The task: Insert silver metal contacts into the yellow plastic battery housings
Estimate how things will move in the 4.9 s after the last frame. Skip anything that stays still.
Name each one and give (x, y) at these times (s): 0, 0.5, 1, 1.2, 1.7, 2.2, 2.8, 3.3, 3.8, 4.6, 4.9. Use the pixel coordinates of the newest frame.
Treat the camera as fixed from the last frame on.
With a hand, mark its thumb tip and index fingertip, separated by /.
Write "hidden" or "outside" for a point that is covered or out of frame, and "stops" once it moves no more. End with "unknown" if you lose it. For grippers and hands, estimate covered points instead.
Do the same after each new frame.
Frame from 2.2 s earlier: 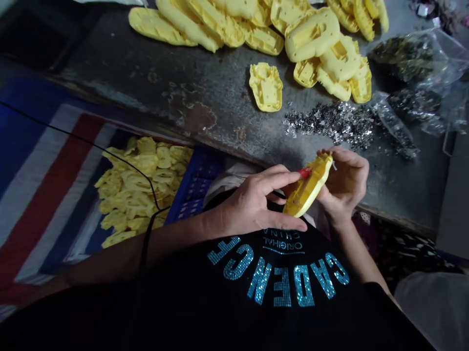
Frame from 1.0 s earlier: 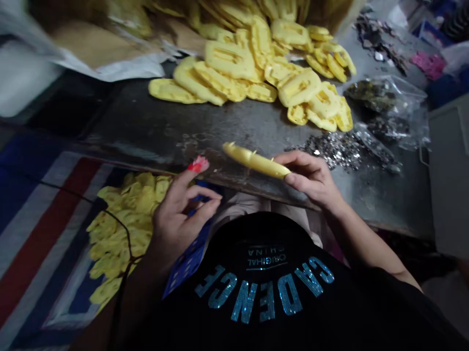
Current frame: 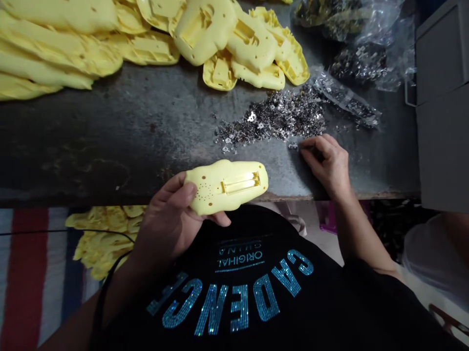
yellow plastic battery housing: (226, 186) (222, 192) (223, 193) (223, 193) (222, 196) (223, 196) (220, 197) (219, 197) (222, 195) (219, 201) (216, 205)
small silver metal contact: hidden hidden hidden hidden hidden (290, 163) (288, 162) (289, 156) (294, 161) (287, 162) (258, 187)
left hand: (200, 184)/(202, 183) (201, 189)/(201, 193) (201, 190)/(203, 196) (199, 191)/(201, 196) (199, 195)/(200, 196) (201, 194)/(201, 197) (194, 196)/(197, 196) (196, 195)/(197, 196) (199, 193)/(199, 193) (197, 201)/(202, 204) (198, 203)/(206, 204)
right hand: (305, 150)/(301, 149) (299, 143)/(295, 141) (292, 153)/(292, 156) (293, 160)/(294, 163) (296, 161)/(294, 161) (307, 161)/(302, 153) (291, 162)/(288, 164) (296, 162)/(291, 163) (305, 166)/(303, 160) (291, 169)/(290, 170) (268, 195)/(263, 196)

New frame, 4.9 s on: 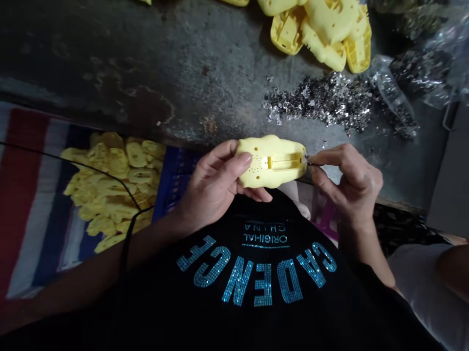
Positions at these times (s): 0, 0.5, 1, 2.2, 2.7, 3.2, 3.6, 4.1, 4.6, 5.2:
yellow plastic battery housing: (272, 162) (267, 166) (264, 166) (273, 171) stops
small silver metal contact: (307, 158) (306, 158) (299, 160) (304, 162) stops
left hand: (258, 154)/(256, 160) (247, 167)/(251, 168) (247, 173)/(253, 170) (256, 193)/(255, 190) (258, 196)/(260, 189) unknown
right hand: (310, 170)/(310, 168) (309, 168)/(304, 168) (304, 169)/(298, 168) (302, 163)/(312, 155) (304, 163)/(309, 152) (302, 164)/(304, 153) (309, 164)/(307, 152) (303, 163)/(309, 171) (296, 164)/(310, 171) (293, 167)/(311, 172)

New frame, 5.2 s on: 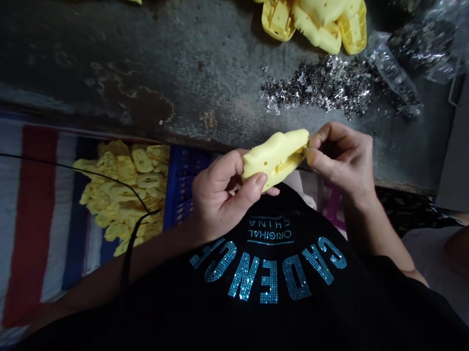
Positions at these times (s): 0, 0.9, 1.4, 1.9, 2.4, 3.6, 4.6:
yellow plastic battery housing: (276, 159) (273, 158) (293, 179) (308, 197) (310, 202) (243, 159) (227, 147)
small silver metal contact: hidden hidden hidden hidden hidden (332, 121) (281, 133)
left hand: (267, 182)/(260, 178) (260, 174)/(257, 175) (286, 230)/(284, 168) (308, 259)/(329, 154) (303, 260)/(334, 171) (257, 208)/(229, 123) (235, 177)/(213, 118)
right hand: (295, 152)/(313, 156) (299, 157)/(306, 138) (301, 171)/(314, 144) (316, 186)/(329, 152) (319, 191)/(340, 158) (283, 151)/(282, 149) (288, 146)/(284, 143)

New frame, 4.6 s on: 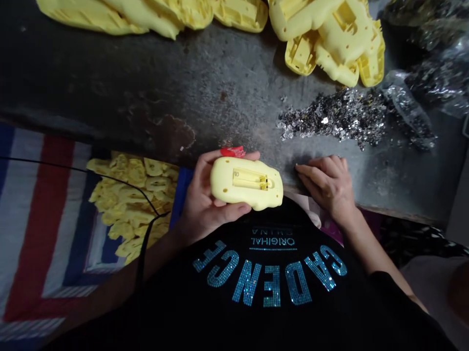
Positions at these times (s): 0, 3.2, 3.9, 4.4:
yellow plastic battery housing: (247, 183) (285, 204) (331, 220) (321, 207)
left hand: (252, 212)/(236, 156) (280, 238)/(279, 188) (321, 269)/(336, 195) (303, 258)/(326, 214)
right hand: (300, 172)/(297, 169) (294, 205)/(296, 171) (335, 224)/(358, 192) (322, 204)/(344, 178)

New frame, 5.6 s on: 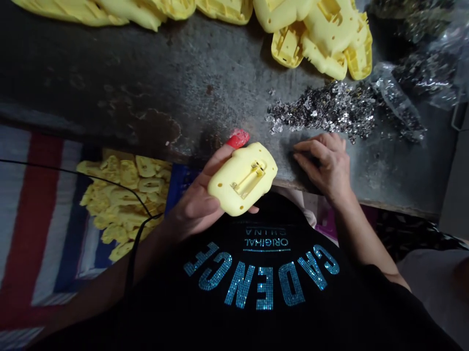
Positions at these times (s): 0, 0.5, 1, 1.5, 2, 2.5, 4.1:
yellow plastic battery housing: (243, 178) (245, 179) (252, 191) (256, 206) (256, 204) (286, 199) hidden
yellow plastic battery housing: (288, 46) (288, 46) (288, 46) (288, 46) (288, 46) hidden (305, 14)
small silver metal contact: hidden (289, 149) (286, 180) (280, 191) (277, 190) hidden hidden
left hand: (220, 212)/(236, 143) (225, 214)/(238, 144) (246, 233)/(258, 149) (247, 242)/(265, 163) (247, 237)/(263, 162) unknown
right hand: (297, 152)/(294, 152) (294, 147)/(294, 146) (285, 190)/(286, 187) (287, 195)/(280, 199) (290, 201)/(276, 201) (284, 205)/(287, 164) (301, 41)/(305, 48)

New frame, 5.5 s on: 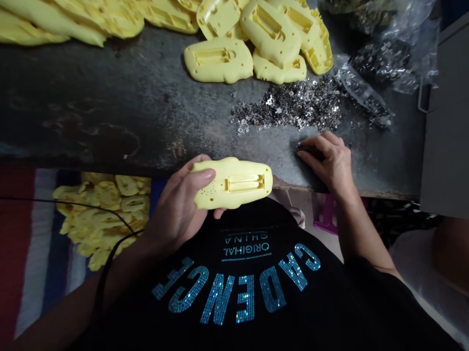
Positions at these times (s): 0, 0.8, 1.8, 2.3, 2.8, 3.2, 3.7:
yellow plastic battery housing: (232, 183) (176, 215) (146, 237) hidden (204, 223) (254, 243) (260, 267)
small silver metal contact: (299, 145) (271, 175) (265, 178) (262, 180) hidden hidden hidden
left hand: (215, 174)/(214, 171) (218, 180)/(213, 187) (215, 183)/(211, 190) (220, 189)/(212, 192) (256, 228)/(236, 207) (257, 277)/(272, 200) (277, 298)/(298, 202)
right hand: (299, 150)/(301, 147) (278, 183)/(270, 186) (280, 188)/(257, 184) (279, 186)/(260, 182) (265, 187)/(266, 165) (290, 198)/(292, 173) (289, 217)/(298, 187)

